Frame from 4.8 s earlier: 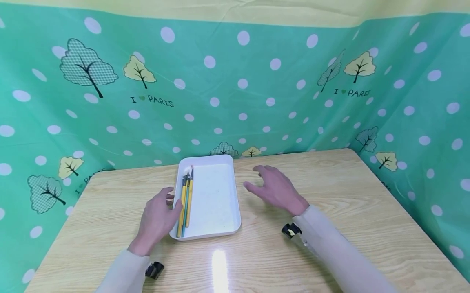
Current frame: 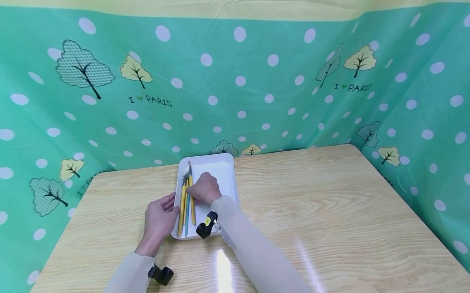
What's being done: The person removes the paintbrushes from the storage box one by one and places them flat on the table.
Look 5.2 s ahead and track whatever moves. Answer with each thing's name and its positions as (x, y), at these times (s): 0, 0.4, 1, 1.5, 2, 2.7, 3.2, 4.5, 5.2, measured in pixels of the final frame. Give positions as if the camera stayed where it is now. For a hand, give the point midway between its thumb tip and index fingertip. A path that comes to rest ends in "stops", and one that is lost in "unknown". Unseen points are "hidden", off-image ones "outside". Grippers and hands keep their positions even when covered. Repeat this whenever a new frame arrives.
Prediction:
yellow paintbrush with brown bristles: (192, 195) (193, 193) (198, 189) (205, 188) (213, 189) (227, 188) (239, 186) (248, 191) (248, 191)
right hand: (188, 192) (190, 190) (192, 189) (200, 189) (209, 188) (223, 187) (236, 185) (246, 190) (247, 192)

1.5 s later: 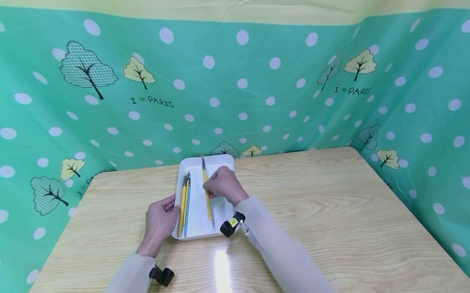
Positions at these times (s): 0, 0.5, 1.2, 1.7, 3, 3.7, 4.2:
yellow paintbrush with brown bristles: (206, 189) (214, 189) (228, 189) (239, 187) (249, 192) stops
right hand: (201, 190) (210, 189) (224, 188) (237, 186) (246, 191) stops

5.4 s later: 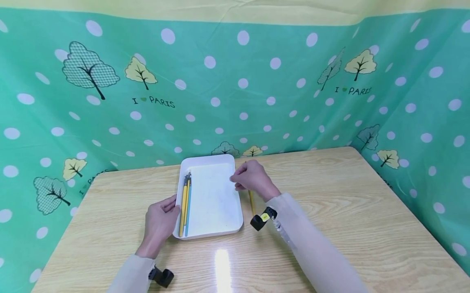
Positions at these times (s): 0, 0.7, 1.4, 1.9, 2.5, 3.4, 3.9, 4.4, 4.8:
thick yellow paintbrush with white bristles: (184, 203) (184, 203) (184, 203) (184, 203) (184, 202) (190, 200) (192, 200) (196, 198) (201, 195)
right hand: (229, 181) (211, 183) (192, 192) (185, 198) (182, 200) (183, 199) (186, 197) (190, 194) (195, 192)

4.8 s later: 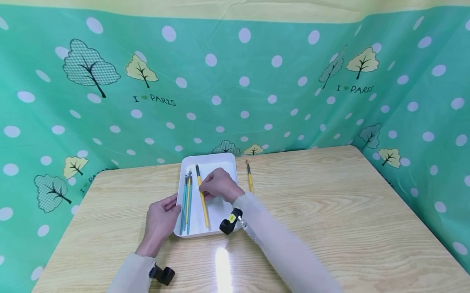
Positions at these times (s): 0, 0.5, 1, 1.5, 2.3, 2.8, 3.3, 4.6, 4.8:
thick yellow paintbrush with white bristles: (202, 194) (210, 190) (223, 187) (235, 184) (256, 185) (264, 185) stops
right hand: (196, 191) (205, 186) (219, 183) (231, 181) (253, 180) (261, 181) stops

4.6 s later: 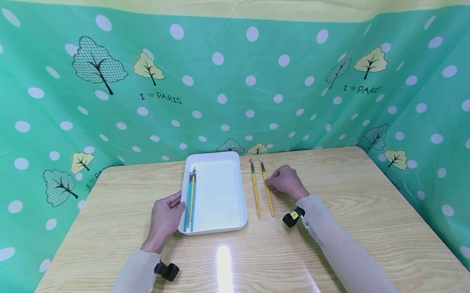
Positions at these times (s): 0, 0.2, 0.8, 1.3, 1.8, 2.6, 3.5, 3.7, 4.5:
right hand: (266, 183) (267, 181) (260, 177) (248, 176) (235, 176) (212, 181) (194, 191) (191, 192) (188, 196)

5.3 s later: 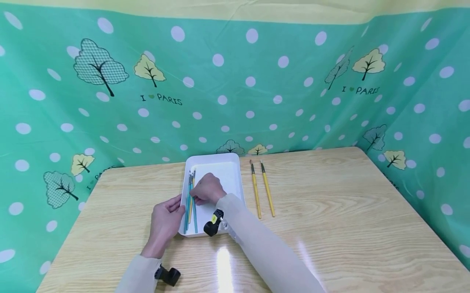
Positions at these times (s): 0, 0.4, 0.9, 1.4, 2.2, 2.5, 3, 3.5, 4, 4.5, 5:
thin teal paintbrush: (194, 201) (196, 200) (201, 198) (209, 195) (225, 193) (232, 193) (244, 191) (257, 190) (266, 190) (274, 189) (278, 188)
right hand: (189, 196) (191, 195) (195, 191) (203, 188) (221, 186) (228, 185) (240, 183) (252, 181) (262, 179) (270, 178) (274, 179)

